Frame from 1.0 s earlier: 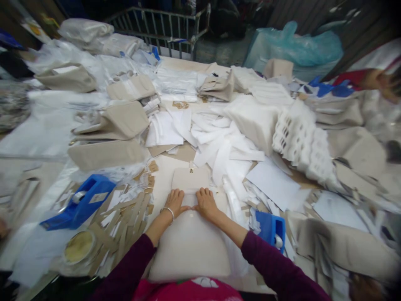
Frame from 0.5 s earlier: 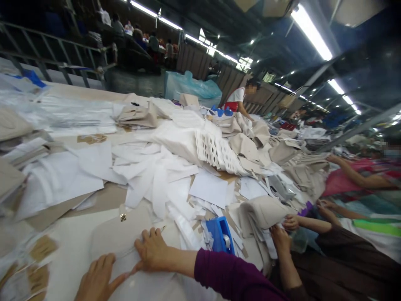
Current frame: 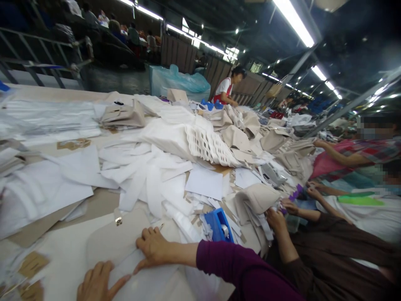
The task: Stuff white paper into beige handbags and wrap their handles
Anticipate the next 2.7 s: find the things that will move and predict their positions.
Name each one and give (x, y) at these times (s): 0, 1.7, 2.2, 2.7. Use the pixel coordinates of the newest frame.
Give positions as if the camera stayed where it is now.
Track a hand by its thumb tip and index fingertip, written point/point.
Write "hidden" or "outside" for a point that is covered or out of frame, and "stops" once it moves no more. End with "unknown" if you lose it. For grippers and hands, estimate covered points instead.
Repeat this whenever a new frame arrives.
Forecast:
beige flap handbag with gold clasp: (128, 268) (119, 267) (108, 257) (120, 273)
right hand: (131, 272)/(140, 245) (130, 276)/(122, 273) (129, 240)/(117, 233) (119, 233)/(119, 225)

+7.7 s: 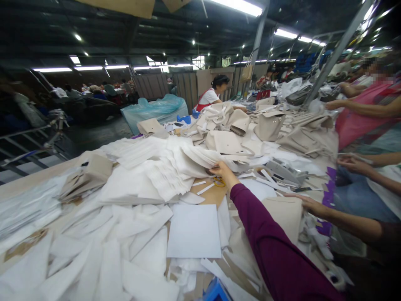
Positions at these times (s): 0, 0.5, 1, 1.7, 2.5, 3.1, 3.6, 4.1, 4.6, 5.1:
small white paper strip: hidden hidden (173, 221) outside outside hidden hidden hidden hidden hidden

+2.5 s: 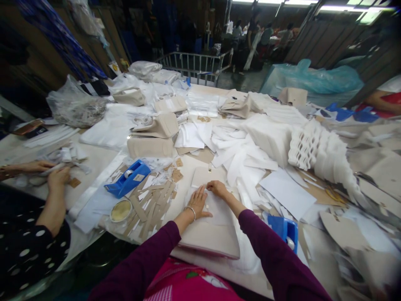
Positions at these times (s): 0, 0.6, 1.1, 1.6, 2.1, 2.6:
beige flap handbag with gold clasp: (212, 219) (212, 219) (210, 218) (210, 223) (206, 229) (205, 231)
left hand: (212, 217)/(207, 195) (213, 216)/(207, 191) (213, 216)/(207, 191) (212, 216)/(208, 196) (204, 215)/(206, 201) (200, 209)/(198, 194)
right hand: (210, 189)/(208, 190) (209, 192)/(207, 191) (211, 168)/(213, 167) (206, 194)/(207, 193) (208, 209)/(209, 209) (209, 207)/(216, 208)

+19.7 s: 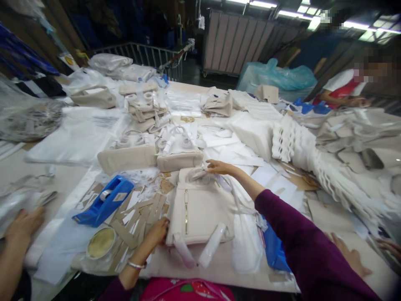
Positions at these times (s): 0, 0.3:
left hand: (168, 222)/(172, 223) (188, 207)/(192, 203)
right hand: (207, 170)/(207, 163) (242, 193)/(239, 181)

